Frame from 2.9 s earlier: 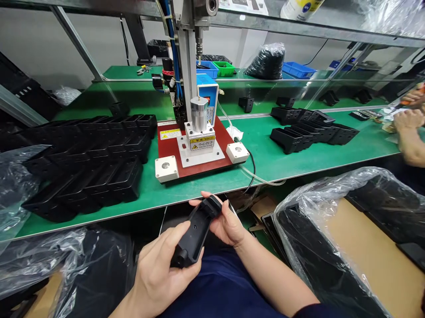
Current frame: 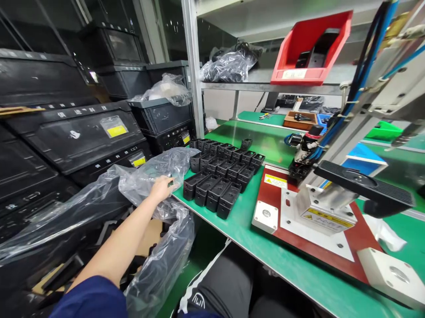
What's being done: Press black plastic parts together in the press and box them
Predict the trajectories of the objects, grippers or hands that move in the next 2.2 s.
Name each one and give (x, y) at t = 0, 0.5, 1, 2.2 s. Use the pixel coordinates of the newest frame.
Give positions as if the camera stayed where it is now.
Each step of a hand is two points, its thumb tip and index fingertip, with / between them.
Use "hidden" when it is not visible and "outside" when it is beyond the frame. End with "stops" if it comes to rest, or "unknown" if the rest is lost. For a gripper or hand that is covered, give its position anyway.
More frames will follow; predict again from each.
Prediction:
small dark ring: (170, 183) (192, 176) hidden hidden
left hand: (176, 185)/(174, 181) (191, 182)/(193, 174) (386, 189)/(389, 186) (269, 236)/(286, 226)

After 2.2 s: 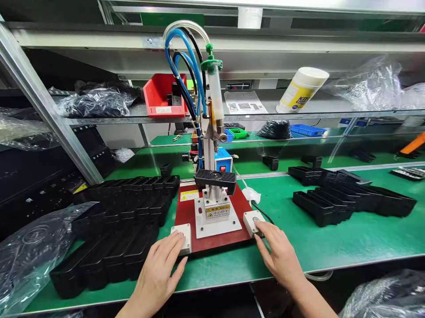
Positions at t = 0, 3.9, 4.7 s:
left hand: (181, 256)/(187, 237) outside (201, 302)/(198, 270)

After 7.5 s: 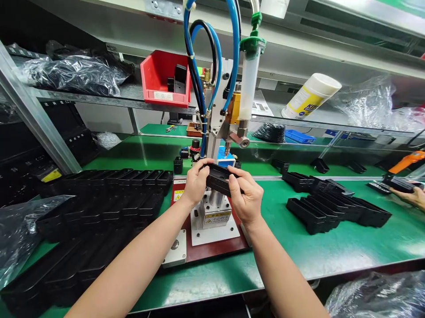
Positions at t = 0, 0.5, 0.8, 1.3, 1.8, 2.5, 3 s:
left hand: (207, 168)/(215, 164) (208, 168)/(217, 166) (208, 169)/(217, 167) (212, 166)/(218, 168) (210, 163)/(215, 164) (205, 164)/(205, 177) (200, 166)/(207, 167)
right hand: (232, 177)/(226, 188) (233, 177)/(225, 189) (235, 178)/(226, 186) (228, 174)/(221, 173) (231, 180)/(231, 167) (230, 191)/(237, 173) (230, 200)/(238, 173)

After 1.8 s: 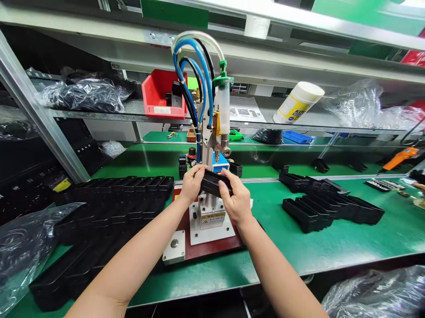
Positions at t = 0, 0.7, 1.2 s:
left hand: (203, 169)/(209, 170) (199, 170)/(200, 181) (193, 173)/(200, 173)
right hand: (221, 184)/(221, 172) (221, 193)/(228, 177) (218, 200)/(227, 177)

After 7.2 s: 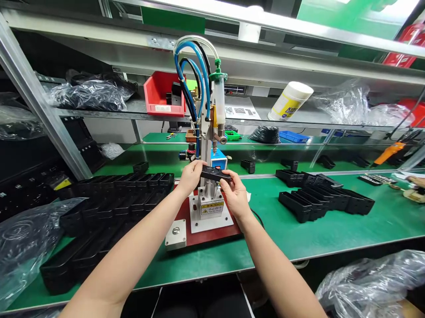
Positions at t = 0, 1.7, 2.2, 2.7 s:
small dark ring: hidden hidden (96, 239) (213, 171)
left hand: (202, 162)/(208, 166) outside (123, 244)/(125, 239) (213, 176)/(212, 177)

